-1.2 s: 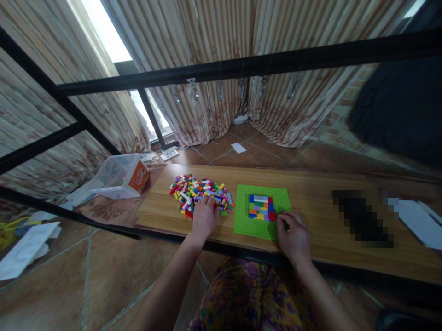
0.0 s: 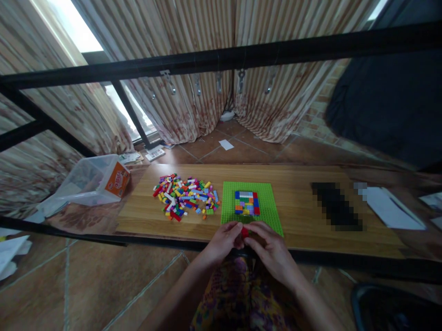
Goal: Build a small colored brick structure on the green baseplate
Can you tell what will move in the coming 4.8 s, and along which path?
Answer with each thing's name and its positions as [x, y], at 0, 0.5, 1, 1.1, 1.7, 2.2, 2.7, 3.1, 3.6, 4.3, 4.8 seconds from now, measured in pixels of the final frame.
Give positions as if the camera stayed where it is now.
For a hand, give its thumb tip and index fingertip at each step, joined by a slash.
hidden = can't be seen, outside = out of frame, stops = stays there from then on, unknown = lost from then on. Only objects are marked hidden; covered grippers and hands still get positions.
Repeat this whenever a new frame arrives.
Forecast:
red toy brick: [244, 233] [248, 211] [244, 209] stops
left hand: [244, 224]/[245, 236] [233, 217]/[236, 213] [237, 222]/[240, 209] [237, 224]/[242, 209] [238, 222]/[243, 209] [235, 225]/[243, 209] [231, 230]/[243, 210] [235, 228]/[244, 211] [223, 233]/[227, 212] [209, 215]/[208, 212] [246, 218]/[245, 213]
right hand: [248, 238]/[241, 229] [248, 214]/[247, 208] [245, 212]/[244, 206] [245, 212]/[244, 206] [250, 215]/[246, 208] [261, 222]/[254, 207] [282, 232]/[276, 223] stops

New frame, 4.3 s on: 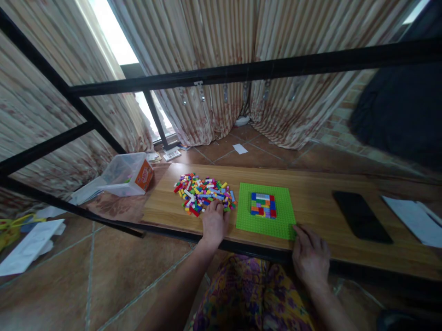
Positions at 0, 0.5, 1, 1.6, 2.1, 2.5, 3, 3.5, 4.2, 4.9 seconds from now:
left hand: [226, 213]/[225, 210] [262, 218]/[262, 213] [267, 215]/[265, 213] [266, 212]/[265, 214] [264, 218]/[267, 209] [260, 227]/[264, 212] [260, 226]/[266, 213] [261, 227]/[266, 214] [255, 231]/[258, 210] [239, 245]/[245, 228]
right hand: [297, 239]/[294, 227] [297, 238]/[294, 226] [298, 238]/[293, 226] [297, 238]/[293, 225] [297, 238]/[293, 226] [285, 228]/[280, 217] [274, 224]/[269, 212] [275, 227]/[268, 212] [284, 224]/[280, 209] [271, 191]/[273, 184]

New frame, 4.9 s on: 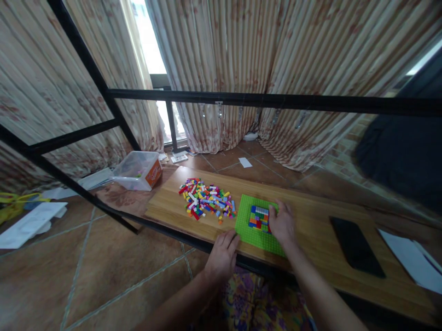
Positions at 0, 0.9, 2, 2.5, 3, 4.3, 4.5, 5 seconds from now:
pale lavender toy brick: hidden hidden hidden [237, 218] [261, 223] hidden hidden [265, 226]
left hand: [233, 254]/[241, 238] [236, 252]/[242, 237] [218, 214]/[222, 211] [238, 219]/[242, 218] [261, 225]/[270, 226] [265, 229]/[271, 223] [266, 233]/[270, 229] [264, 237]/[270, 231]
right hand: [271, 206]/[273, 200] [247, 197]/[258, 190] [290, 200]/[287, 199] [294, 229]/[291, 226] [296, 230]/[291, 227] stops

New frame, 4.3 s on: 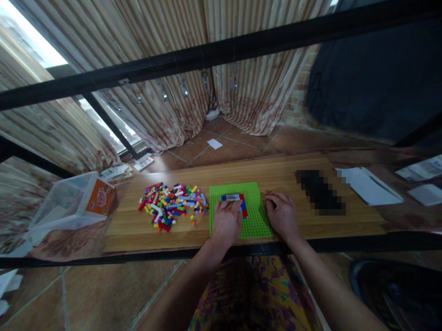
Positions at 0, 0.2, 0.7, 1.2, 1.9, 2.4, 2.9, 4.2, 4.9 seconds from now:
small light purple toy brick: hidden hidden hidden hidden hidden hidden hidden [215, 212] [238, 207]
left hand: [239, 214]/[244, 205] [241, 217]/[244, 211] [240, 222]/[245, 213] [241, 225]/[246, 213] [205, 242]/[209, 227] [192, 234]/[193, 222] [193, 222]/[196, 219] [214, 214]/[218, 210] [237, 207]/[240, 208]

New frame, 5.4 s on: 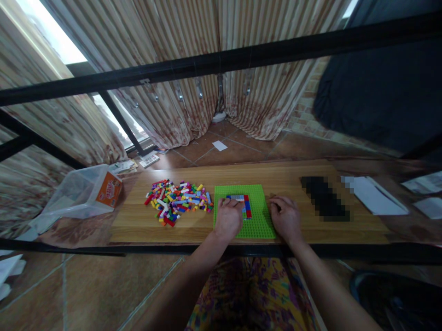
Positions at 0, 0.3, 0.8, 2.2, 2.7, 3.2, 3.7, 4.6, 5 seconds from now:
small black toy brick: hidden hidden hidden hidden hidden hidden [203, 221] [198, 210] [198, 210]
small green toy brick: hidden hidden hidden hidden hidden hidden hidden [228, 213] [240, 210]
left hand: [240, 211]/[245, 210] [235, 214]/[244, 206] [237, 218]/[247, 210] [198, 224]/[204, 216] [199, 217]/[202, 210] [200, 212]/[202, 211] [195, 215]/[199, 213] [227, 213]/[231, 212] [239, 210]/[243, 212]

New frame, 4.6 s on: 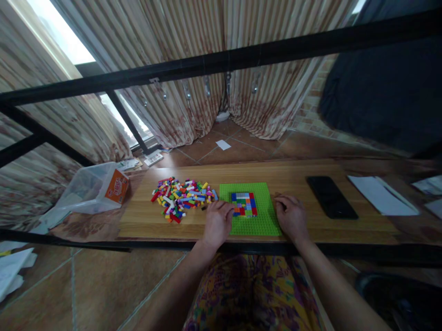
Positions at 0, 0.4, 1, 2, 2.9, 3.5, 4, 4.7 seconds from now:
small green toy brick: [233, 211] [245, 208] hidden hidden [244, 206] stops
small red toy brick: hidden hidden hidden hidden hidden hidden [194, 204] [217, 205]
left hand: [233, 210]/[237, 210] [245, 208]/[248, 209] [245, 209]/[250, 209] [244, 207]/[249, 201] [182, 198]/[186, 192] [183, 197]/[185, 196] [191, 205]/[195, 207] [202, 211]/[206, 210]

